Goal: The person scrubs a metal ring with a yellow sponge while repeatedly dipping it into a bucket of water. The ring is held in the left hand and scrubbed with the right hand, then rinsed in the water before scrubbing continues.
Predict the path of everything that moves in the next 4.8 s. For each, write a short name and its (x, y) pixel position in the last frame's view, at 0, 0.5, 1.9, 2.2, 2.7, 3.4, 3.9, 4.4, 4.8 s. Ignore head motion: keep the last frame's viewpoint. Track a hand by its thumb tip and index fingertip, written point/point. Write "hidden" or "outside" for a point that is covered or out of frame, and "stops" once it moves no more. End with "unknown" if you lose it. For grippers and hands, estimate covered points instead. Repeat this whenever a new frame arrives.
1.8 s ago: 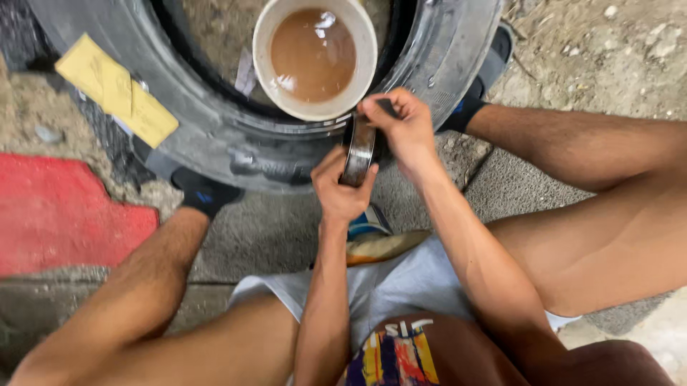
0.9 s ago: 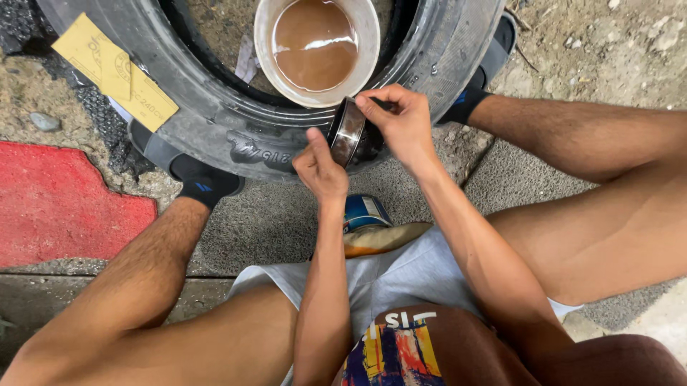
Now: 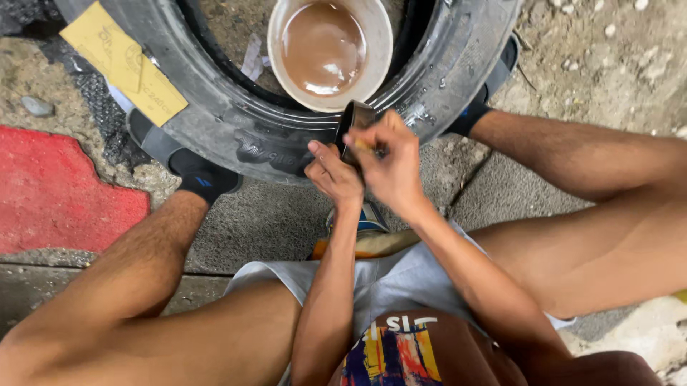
metal ring: (354, 127) (361, 140) (342, 129) (352, 138) (354, 134) (350, 129) (353, 121) (350, 117) (346, 120)
small yellow and black scrubbing pad: (369, 146) (393, 99) hidden (381, 122) (389, 120) (380, 115) (374, 145) (369, 128) (370, 116)
left hand: (314, 144)/(344, 165) (327, 147)/(344, 171) (316, 133)/(336, 157) (320, 141)/(334, 163) (314, 137)/(333, 161) (321, 130)/(349, 153) (319, 126)/(351, 143) (321, 124)/(352, 139) (330, 133)/(354, 145)
right hand: (350, 134)/(358, 132) (371, 91)/(374, 97) (373, 117)/(366, 111) (389, 102)/(378, 99) (376, 121)/(376, 102) (357, 120)/(360, 113) (347, 128)/(351, 121) (347, 125)/(351, 120) (346, 117)/(352, 109)

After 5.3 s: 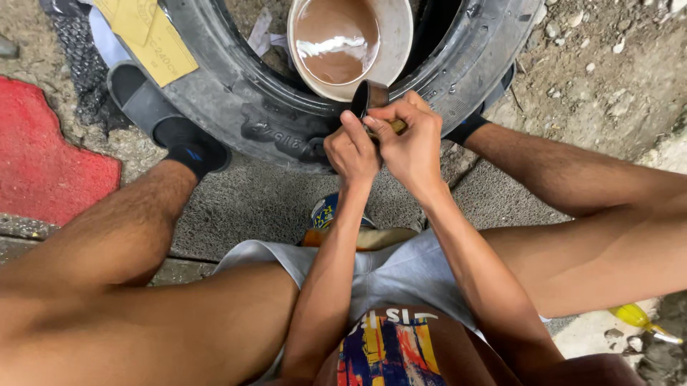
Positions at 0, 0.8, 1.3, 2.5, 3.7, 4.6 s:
metal ring: (368, 105) (366, 105) (367, 118) (376, 126) (362, 100) (363, 95)
small yellow and black scrubbing pad: (394, 127) (389, 124) (396, 102) hidden hidden hidden
left hand: (350, 115)/(365, 135) (349, 110)/(363, 133) (347, 120)/(362, 143) (394, 145)/(386, 121) (391, 138)/(386, 119) (397, 142)/(388, 118)
right hand: (370, 109)/(376, 101) (367, 116)/(370, 114) (368, 93)/(371, 93) (386, 93)/(384, 88) (358, 119)/(371, 90) (347, 101)/(367, 88)

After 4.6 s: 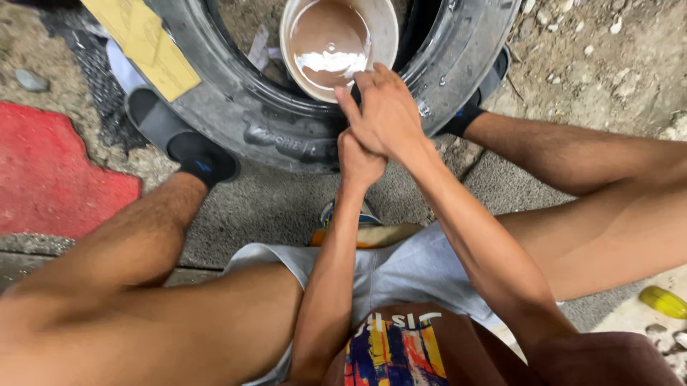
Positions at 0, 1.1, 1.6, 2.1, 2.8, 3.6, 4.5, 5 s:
metal ring: (357, 94) (359, 95) (362, 96) (362, 91) (368, 123) (356, 111) (350, 116) (349, 120)
small yellow and black scrubbing pad: hidden hidden hidden hidden hidden hidden (404, 80) (378, 110)
left hand: (394, 136)/(384, 114) (376, 115)/(373, 95) (378, 113)/(376, 115) (377, 110)/(378, 107) (385, 141)/(370, 105) (374, 123)/(338, 74) (346, 107)/(333, 103) (355, 120)/(334, 106)
right hand: (341, 100)/(361, 87) (335, 129)/(368, 80) (342, 151)/(370, 98) (334, 133)/(363, 81) (368, 76)/(381, 107) (365, 76)/(355, 72) (392, 79)/(392, 71) (365, 106)/(366, 104)

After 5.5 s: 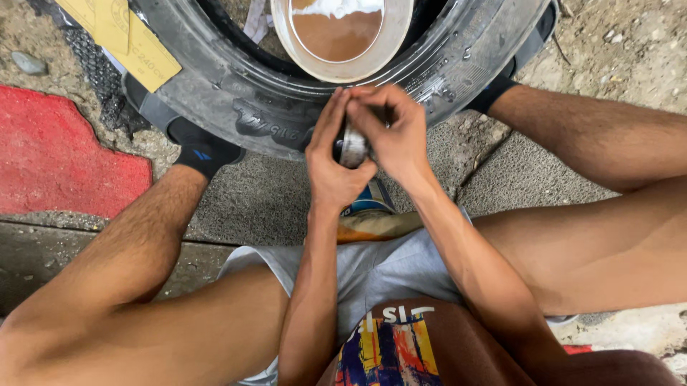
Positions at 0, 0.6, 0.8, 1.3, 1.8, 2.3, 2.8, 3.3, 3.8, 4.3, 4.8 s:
metal ring: (351, 142) (353, 132) (351, 130) (348, 125) (362, 115) (362, 116) (360, 116) (366, 116) (361, 109) stops
small yellow and black scrubbing pad: (379, 114) (381, 113) (380, 121) (395, 117) (391, 115) (394, 113) (392, 114) (388, 93) (388, 111) (384, 109) (381, 94)
left hand: (370, 152)/(346, 92) (375, 135)/(344, 86) (368, 129)/(339, 79) (367, 147)/(343, 88) (372, 121)/(357, 81) (353, 119)/(351, 78) (357, 116)/(352, 79) (347, 108)/(347, 75) (346, 111)/(345, 74) stops
right hand: (353, 107)/(358, 105) (352, 102)/(364, 105) (347, 115)/(360, 115) (392, 94)/(400, 68) (391, 95)/(385, 86) (375, 112)/(375, 103) (366, 95)/(373, 94) (363, 90)/(373, 91) (362, 99)/(373, 89) (353, 99)/(376, 80) (359, 87)/(376, 72)

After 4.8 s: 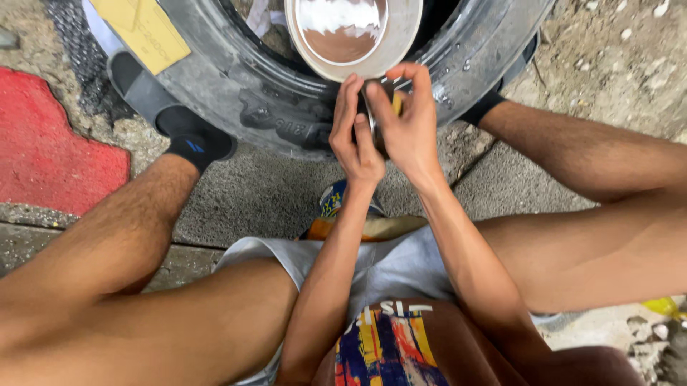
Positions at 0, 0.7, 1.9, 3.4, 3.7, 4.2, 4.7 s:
metal ring: (374, 113) (372, 112) (382, 120) (377, 94) stops
small yellow and black scrubbing pad: (396, 101) (395, 105) (400, 96) (374, 136) (374, 129) (368, 128) (371, 111)
left hand: (358, 114)/(358, 81) (359, 112)/(358, 77) (361, 110)/(362, 75) (352, 91)/(357, 59) stops
right hand: (375, 93)/(393, 80) (370, 97)/(390, 82) (379, 93)/(392, 92) (372, 108)/(377, 107) (370, 104)/(373, 107) (370, 92)/(382, 114) (377, 85)/(389, 114)

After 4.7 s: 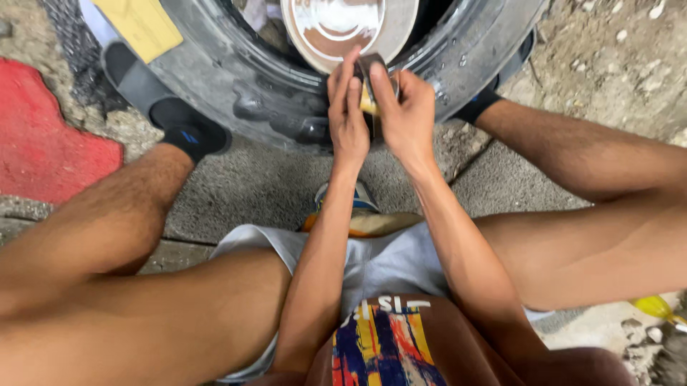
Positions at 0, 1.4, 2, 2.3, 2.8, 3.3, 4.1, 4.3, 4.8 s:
metal ring: (371, 86) (381, 88) (381, 96) (381, 100) (368, 96) (372, 116) (365, 112) (358, 113) (354, 119)
small yellow and black scrubbing pad: (369, 104) (387, 118) (392, 90) (388, 87) (386, 96) (374, 120) (390, 136) (367, 124) (366, 127)
left hand: (351, 82)/(356, 52) (362, 85)/(367, 52) (360, 79)/(364, 49) (361, 86)/(368, 61) (350, 88)/(352, 67) (359, 87)/(371, 84) (349, 84)/(362, 91) (332, 78)/(361, 100) (309, 84)/(350, 110)
right hand: (376, 77)/(387, 107) (381, 97)/(398, 120) (391, 77)/(384, 106) (402, 71)/(391, 105) (402, 73)/(403, 112) (383, 97)/(392, 131) (382, 127)/(387, 134) (374, 105)/(398, 136) (370, 107)/(390, 135)

